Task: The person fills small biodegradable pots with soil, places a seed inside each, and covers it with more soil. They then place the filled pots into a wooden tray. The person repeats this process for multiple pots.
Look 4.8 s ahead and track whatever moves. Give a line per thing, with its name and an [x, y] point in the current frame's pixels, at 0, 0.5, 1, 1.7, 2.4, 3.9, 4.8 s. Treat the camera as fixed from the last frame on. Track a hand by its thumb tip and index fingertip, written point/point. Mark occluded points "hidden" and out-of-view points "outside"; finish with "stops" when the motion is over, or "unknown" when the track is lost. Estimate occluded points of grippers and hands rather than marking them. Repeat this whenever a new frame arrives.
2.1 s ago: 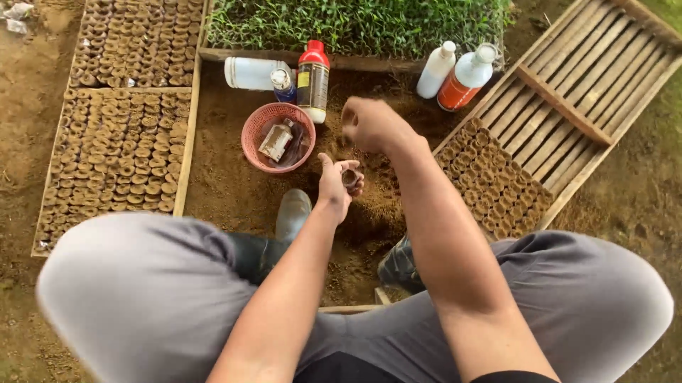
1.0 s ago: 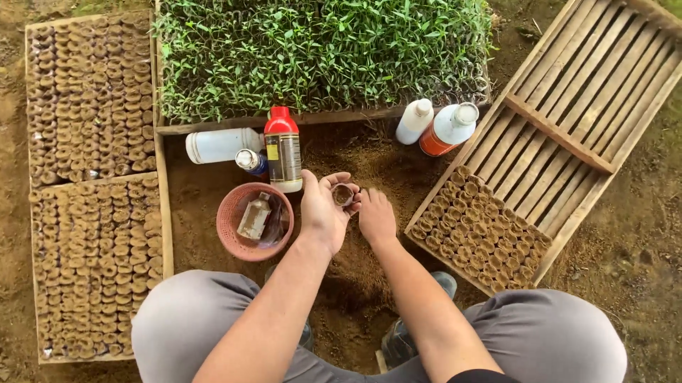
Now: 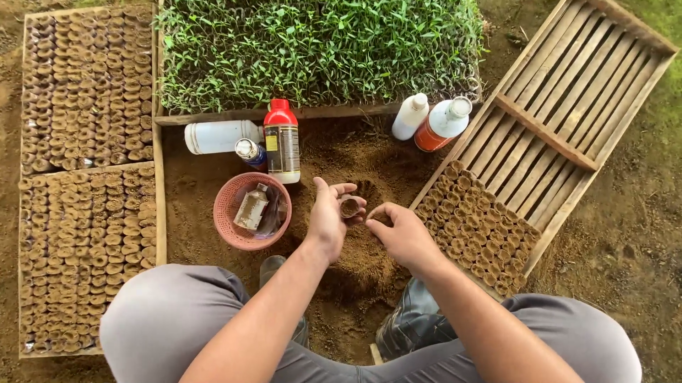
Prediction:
small brown seedling pot: [350, 207] [340, 200] [340, 204] [359, 215] [353, 213] [365, 221] [372, 220]
left hand: [310, 178]/[353, 187] [300, 176]/[344, 181] [303, 179]/[344, 186] [327, 186]/[365, 196] [319, 185]/[358, 194] [341, 189]/[375, 202] [346, 190]/[383, 202]
right hand: [373, 224]/[368, 224] [354, 209]/[353, 215] [368, 207]/[363, 229] [383, 217]/[376, 220] [374, 224]/[368, 217] [377, 223]/[365, 218] [374, 225]/[383, 215]

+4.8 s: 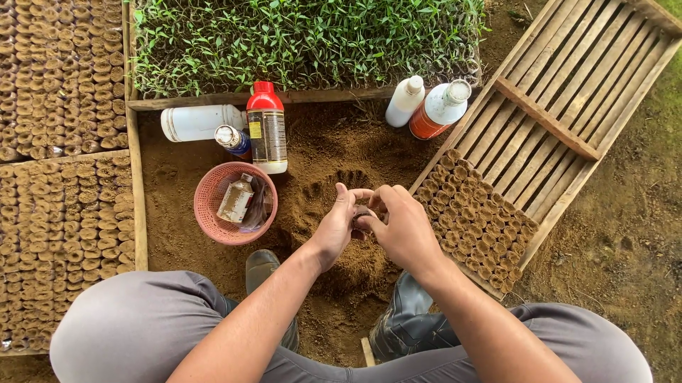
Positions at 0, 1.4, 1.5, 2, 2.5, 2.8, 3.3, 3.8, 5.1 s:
left hand: [333, 183]/[373, 195] [344, 189]/[380, 214] [347, 188]/[383, 212] [348, 189]/[387, 211] [362, 197]/[385, 215] [354, 194]/[387, 214] [369, 214]/[379, 201] [364, 207]/[375, 197] [350, 187]/[377, 204]
right hand: [362, 221]/[373, 210] [362, 233]/[374, 220] [365, 225]/[377, 216] [363, 232]/[377, 217] [369, 221]/[378, 214] [368, 229]/[379, 217] [379, 211]/[376, 216] [335, 256]/[338, 252] [370, 222]/[362, 214]

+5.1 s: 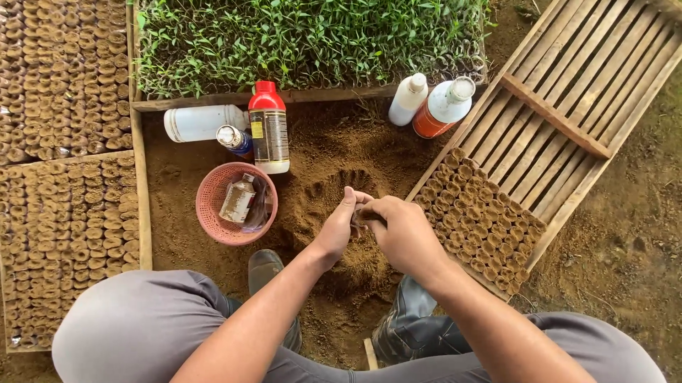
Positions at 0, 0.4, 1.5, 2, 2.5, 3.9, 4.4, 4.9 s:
small brown seedling pot: [361, 217] [363, 221] [366, 226] [363, 229] [365, 226] [372, 216] [374, 220] [374, 222]
left hand: [350, 188]/[377, 205] [350, 190]/[382, 209] [352, 190]/[387, 219] [348, 193]/[383, 219] [348, 193]/[384, 217] [399, 245]/[384, 199] [395, 235]/[398, 209] [394, 238]/[399, 212]
right hand: [369, 223]/[361, 214] [376, 226]/[362, 218] [373, 216]/[367, 207] [370, 230]/[367, 224] [372, 217]/[369, 215] [376, 210]/[381, 191] [372, 215]/[383, 183] [369, 221]/[375, 189]

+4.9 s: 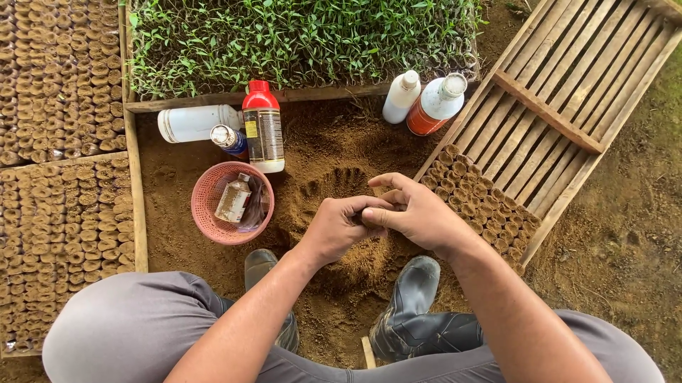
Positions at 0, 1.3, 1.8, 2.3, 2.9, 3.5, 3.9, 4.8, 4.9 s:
small brown seedling pot: [368, 217] [372, 216] [368, 211] [368, 209] [359, 194] [359, 195] [361, 201] [371, 217] [370, 217]
left hand: [387, 233]/[392, 208] [385, 229]/[391, 201] [385, 226]/[387, 197] [384, 226]/[386, 202] [377, 212]/[374, 184] [375, 209]/[376, 181] [367, 212]/[373, 188] [385, 232]/[393, 204] [383, 230]/[393, 203]
right hand: [362, 217]/[368, 185] [366, 212]/[367, 189] [365, 210]/[365, 187] [364, 207]/[367, 181] [366, 237]/[362, 230] [354, 252]/[351, 249] [387, 231]/[374, 225] [373, 214]/[380, 193] [366, 218]/[375, 195]

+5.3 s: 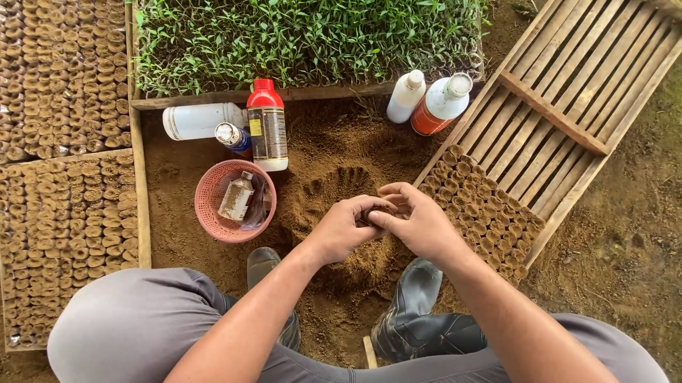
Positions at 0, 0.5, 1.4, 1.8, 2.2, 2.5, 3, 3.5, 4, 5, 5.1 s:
right hand: [369, 218]/[378, 193] [372, 213]/[380, 192] [370, 221]/[382, 188] [374, 216]/[382, 188] [374, 212]/[381, 183] [374, 208]/[380, 183] [374, 205]/[373, 186] [373, 211]/[373, 186] [381, 207]/[374, 188] [372, 217]/[373, 186] [373, 214]/[374, 185]

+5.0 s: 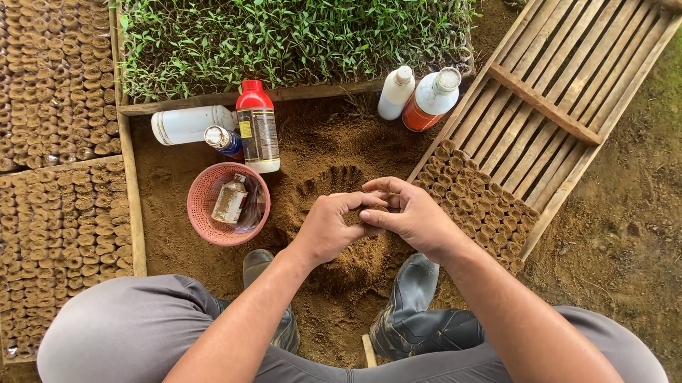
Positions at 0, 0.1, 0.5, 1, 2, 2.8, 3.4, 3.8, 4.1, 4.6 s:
small brown seedling pot: [370, 214] [371, 213] [370, 212] [367, 212] [364, 208] [363, 212] [365, 206] [364, 205] [421, 207] [545, 249]
left hand: [388, 226]/[390, 204] [384, 227]/[388, 201] [383, 222]/[386, 201] [385, 228]/[389, 205] [378, 222]/[381, 202] [385, 227]/[385, 202] [374, 216]/[374, 195] [377, 212]/[375, 192] [394, 222]/[389, 174] [405, 261]/[412, 234]
right hand: [362, 217]/[363, 185] [363, 213]/[363, 184] [364, 213]/[362, 188] [360, 208]/[359, 187] [363, 209]/[363, 184] [359, 212]/[359, 186] [389, 177]/[378, 174] [369, 209]/[368, 181] [428, 210]/[423, 178] [559, 251]/[536, 227]

